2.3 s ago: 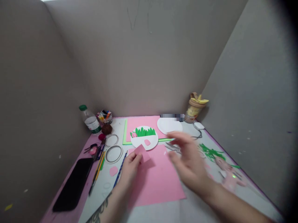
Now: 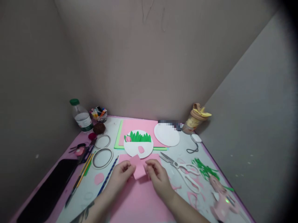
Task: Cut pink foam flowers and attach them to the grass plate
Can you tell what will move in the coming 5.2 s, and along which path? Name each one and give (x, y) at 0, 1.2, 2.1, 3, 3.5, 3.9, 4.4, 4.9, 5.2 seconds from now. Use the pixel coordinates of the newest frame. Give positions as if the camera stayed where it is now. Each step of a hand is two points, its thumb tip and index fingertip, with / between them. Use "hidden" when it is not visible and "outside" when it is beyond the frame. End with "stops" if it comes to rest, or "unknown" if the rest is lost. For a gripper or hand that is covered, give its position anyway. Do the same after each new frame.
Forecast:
small pink foam rectangle: (138, 167) (135, 170) (128, 166) (126, 163) (126, 162) (127, 162) (125, 162) (124, 158) (125, 158)
pink foam petal: (141, 149) (141, 149) (140, 150) (134, 164) (134, 164) (133, 163) (132, 165) (143, 153) (143, 153)
left hand: (137, 165)/(131, 174) (132, 169)/(131, 164) (126, 164)/(125, 156) (132, 166)/(129, 159) (129, 165)/(124, 155) (129, 163)/(126, 158) (130, 163)/(128, 160) (124, 160)/(122, 162) (125, 161)/(123, 163)
right hand: (149, 165)/(145, 165) (161, 164)/(156, 161) (143, 151)/(138, 149) (137, 166)/(135, 166) (136, 163)/(135, 153) (136, 164)/(135, 155) (137, 163)/(136, 162) (172, 153)/(169, 155) (193, 180)/(190, 177)

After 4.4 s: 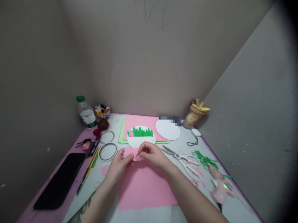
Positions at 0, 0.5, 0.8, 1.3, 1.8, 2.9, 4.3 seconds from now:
white-handled scissors: (181, 159) (181, 159) (181, 159) (184, 156) (213, 155) (162, 161) (142, 178)
small pink foam rectangle: (131, 153) (130, 150) (130, 150) (132, 152) (133, 152) (156, 179) (137, 154)
pink foam petal: (137, 155) (147, 146) stops
left hand: (135, 154)/(133, 152) (130, 152)/(127, 154) (130, 153)/(128, 155) (131, 154)/(129, 156) (132, 154)/(129, 157) (154, 177)/(154, 180) (132, 157)/(128, 158)
right hand: (142, 154)/(140, 153) (174, 145)/(171, 148) (194, 170)/(191, 167) (194, 161)/(195, 161) (203, 152)/(206, 152) (157, 169)/(153, 157) (142, 206)/(142, 191)

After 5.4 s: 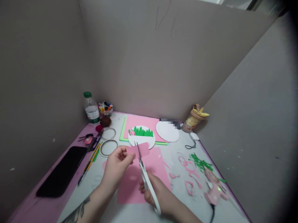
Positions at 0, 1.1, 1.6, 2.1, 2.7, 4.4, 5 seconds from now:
white-handled scissors: (143, 172) (143, 172) (140, 180) (169, 164) (180, 160) stops
small pink foam rectangle: (139, 151) (135, 152) (128, 163) (118, 150) (143, 166) hidden hidden
pink foam circle: (104, 164) (104, 164) (104, 164) (104, 164) (104, 164) (113, 154) (146, 169)
left hand: (134, 152)/(130, 155) (132, 154)/(129, 143) (127, 164)/(135, 157) (120, 149)/(121, 138) (143, 166)/(142, 163) (140, 163)/(140, 158) (142, 169)/(142, 168)
right hand: (140, 189)/(142, 185) (146, 195)/(145, 188) (146, 203)/(144, 198) (167, 171)/(170, 174) (158, 171)/(156, 162) (114, 154)/(112, 156) (150, 166)/(148, 159)

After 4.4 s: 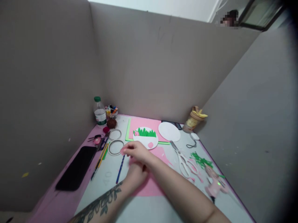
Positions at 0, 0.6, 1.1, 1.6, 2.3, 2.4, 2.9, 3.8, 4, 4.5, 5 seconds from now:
white-handled scissors: (181, 157) (181, 157) (181, 157) (181, 157) (182, 157) (182, 157) (189, 158) (158, 157) (150, 157) stops
pink foam circle: (123, 151) (153, 164) (150, 162) (145, 159) (142, 154) (142, 154) (138, 150) (143, 136) stops
left hand: (146, 160)/(146, 155) (149, 164)/(149, 164) (149, 164)/(147, 164) (147, 161)/(144, 162) (144, 157)/(140, 158) (144, 157)/(140, 158) (140, 148)/(138, 149) (145, 136)/(143, 141) stops
right hand: (123, 152)/(121, 153) (156, 162)/(154, 156) (153, 157)/(151, 156) (165, 155)/(162, 155) (187, 167)/(189, 168) (188, 167)/(190, 168) (193, 163)/(195, 165) unknown

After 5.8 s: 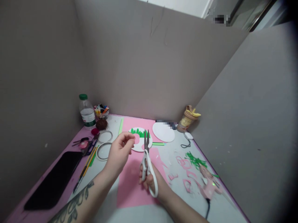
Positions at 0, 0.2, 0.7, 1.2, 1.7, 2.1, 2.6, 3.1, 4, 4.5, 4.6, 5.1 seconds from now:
white-handled scissors: (147, 158) (147, 158) (147, 159) (160, 155) (160, 153) (164, 154) (164, 153) (164, 153) (161, 153) (163, 154) (162, 154) (157, 156)
pink foam circle: (136, 139) (137, 137) (136, 140) (140, 151) (145, 161) (148, 160) (149, 161) (146, 158) (149, 163) (147, 157) (148, 157) (144, 149)
left hand: (135, 139)/(134, 138) (137, 138)/(136, 135) (135, 139)/(135, 140) (139, 153)/(143, 151) (141, 156)/(143, 156) (143, 162)/(152, 158) (148, 159)/(149, 160) (144, 160)/(144, 163) (153, 166)/(152, 167) (148, 158)/(146, 160) (150, 159)/(146, 161) (146, 152)/(143, 154)
right hand: (149, 176)/(140, 169) (147, 177)/(140, 170) (148, 176)/(140, 171) (144, 167)/(148, 163) (147, 164)/(152, 162) (149, 162)/(152, 161) (151, 161)/(154, 160) (152, 160)/(156, 159) (148, 165)/(151, 163) (150, 162)/(154, 159) (149, 163)/(156, 159) (147, 165)/(150, 165)

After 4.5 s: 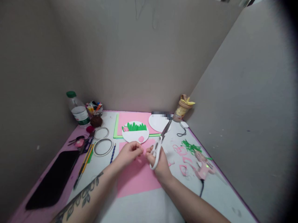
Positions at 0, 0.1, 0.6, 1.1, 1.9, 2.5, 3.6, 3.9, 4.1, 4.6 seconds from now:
white-handled scissors: (158, 144) (158, 144) (153, 147) (141, 156) (157, 147) (165, 146) (167, 145) (166, 145) (163, 145) (160, 145)
pink foam circle: (143, 149) (144, 149) (139, 142) (134, 138) (143, 149) (148, 155) (143, 148) (141, 146) (142, 148) (146, 152)
left hand: (144, 150)/(142, 152) (146, 151)/(143, 153) (141, 144)/(138, 147) (136, 139)/(134, 141) (142, 151)/(140, 153) (148, 158)/(149, 162) (145, 151)/(147, 150) (143, 148)/(143, 147) (142, 147)/(144, 141) (149, 153)/(146, 155)
right hand: (146, 153)/(150, 150) (146, 154)/(152, 150) (144, 157)/(147, 156) (135, 170)/(138, 165) (147, 157)/(148, 155) (150, 153)/(152, 153) (152, 153)/(150, 150) (151, 153)/(150, 150) (149, 152)/(149, 150) (146, 153)/(153, 151)

